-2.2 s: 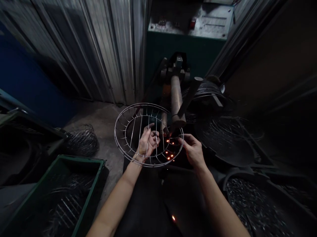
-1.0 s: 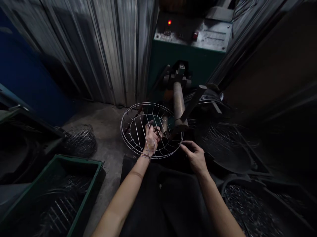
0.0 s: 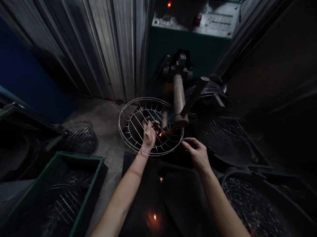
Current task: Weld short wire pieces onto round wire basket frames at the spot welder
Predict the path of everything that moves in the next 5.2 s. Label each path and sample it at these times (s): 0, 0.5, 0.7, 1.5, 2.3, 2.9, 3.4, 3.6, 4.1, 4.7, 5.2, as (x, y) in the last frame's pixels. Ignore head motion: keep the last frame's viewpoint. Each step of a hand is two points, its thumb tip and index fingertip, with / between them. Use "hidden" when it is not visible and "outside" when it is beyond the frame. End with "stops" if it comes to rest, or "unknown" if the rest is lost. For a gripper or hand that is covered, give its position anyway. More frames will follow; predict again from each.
round wire basket frame: (151, 127) (150, 132) (151, 132) (151, 132) (150, 135) (151, 131) (152, 131) (151, 131) (150, 131) (151, 131) (148, 133)
left hand: (151, 120)/(150, 114) (154, 122)/(151, 122) (154, 122)/(151, 122) (152, 122)/(149, 123) (151, 123)/(148, 124) (150, 121)/(148, 122) (150, 120)/(147, 122) stops
right hand: (182, 142)/(182, 141) (179, 133)/(180, 133) (179, 135)/(179, 133) (180, 137)/(180, 135) (182, 141)/(182, 140) (181, 142)/(180, 141) (182, 141)/(182, 140) (182, 141)/(181, 141) (180, 141)/(180, 139) (176, 136)/(177, 138) (177, 140)/(179, 139)

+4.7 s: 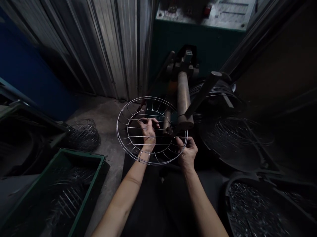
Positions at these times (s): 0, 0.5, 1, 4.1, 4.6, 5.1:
round wire basket frame: (152, 131) (149, 133) (151, 127) outside hidden hidden

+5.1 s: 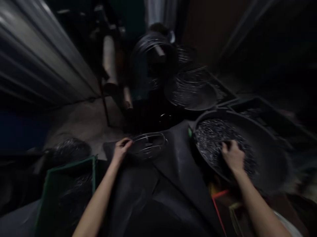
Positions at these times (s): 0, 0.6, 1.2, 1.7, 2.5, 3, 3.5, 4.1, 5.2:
round wire basket frame: hidden (144, 144) (142, 137) (135, 133) (131, 131) (131, 129) (127, 126) (126, 125) (125, 121)
right hand: (219, 141)/(220, 141) (174, 152)/(173, 148) (145, 139)/(141, 135) (141, 132)/(133, 130) (136, 133)/(128, 131) (134, 130)/(127, 131) (132, 128)/(125, 127) (130, 125)/(124, 125) (131, 121)/(124, 121)

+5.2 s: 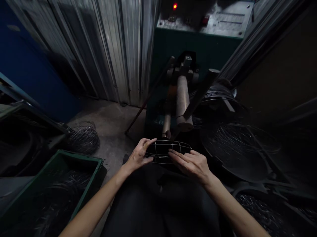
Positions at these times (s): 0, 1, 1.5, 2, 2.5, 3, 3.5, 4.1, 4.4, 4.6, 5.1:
round wire basket frame: (168, 152) (167, 150) (173, 162) (174, 164) (178, 171) (174, 164) (170, 155) (170, 149) (169, 149) (167, 156) (168, 165)
left hand: (152, 155)/(157, 139) (152, 149)/(155, 134) (158, 163)/(159, 148) (159, 165)/(161, 147) (164, 170)/(171, 152) (161, 165)/(163, 146) (159, 158)/(161, 141) (155, 151)/(156, 134) (152, 150)/(147, 132) (152, 155)/(147, 137) (155, 165)/(150, 146)
right hand: (176, 157)/(169, 153) (181, 162)/(175, 154) outside (248, 236)/(246, 231) (186, 174)/(181, 169) (181, 167)/(171, 161) (177, 161)/(168, 156) (180, 160)/(169, 152) (241, 222)/(240, 219) outside outside

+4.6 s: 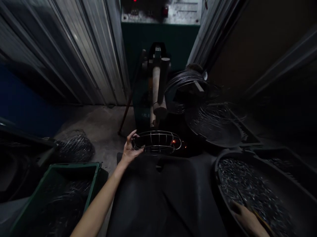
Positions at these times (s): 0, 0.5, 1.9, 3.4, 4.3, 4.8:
round wire basket frame: (157, 143) (158, 150) (158, 143) (159, 144) (160, 148) (160, 140)
left hand: (144, 145)/(136, 130) (147, 153)/(140, 137) (150, 146)/(150, 134) (147, 147)/(144, 134) (151, 150)/(154, 136) (151, 144)/(152, 130)
right hand: (230, 207)/(232, 208) (238, 194)/(236, 191) (164, 144)/(154, 141) (244, 206)/(246, 209) (168, 147)/(158, 145) (165, 143)/(154, 139)

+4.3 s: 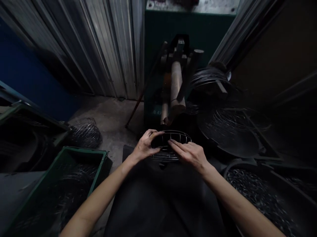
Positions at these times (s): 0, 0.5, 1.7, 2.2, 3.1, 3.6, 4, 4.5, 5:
round wire basket frame: (170, 146) (170, 138) (168, 143) (168, 145) (170, 146) (169, 143) (169, 142) (169, 136) (169, 134)
left hand: (160, 146)/(164, 132) (160, 140)/(163, 127) (153, 146)/(153, 132) (154, 146)/(154, 132) (158, 147)/(163, 133) (157, 145)/(163, 132) (158, 144)/(162, 130) (158, 138)/(162, 126) (156, 137)/(159, 122)
right hand: (178, 146)/(168, 143) (176, 142)/(165, 136) (237, 210)/(236, 213) (248, 203)/(251, 205) (179, 152)/(174, 147) (172, 144)/(169, 143) (174, 142)/(166, 139) (173, 138)/(165, 136) (172, 138)/(163, 135)

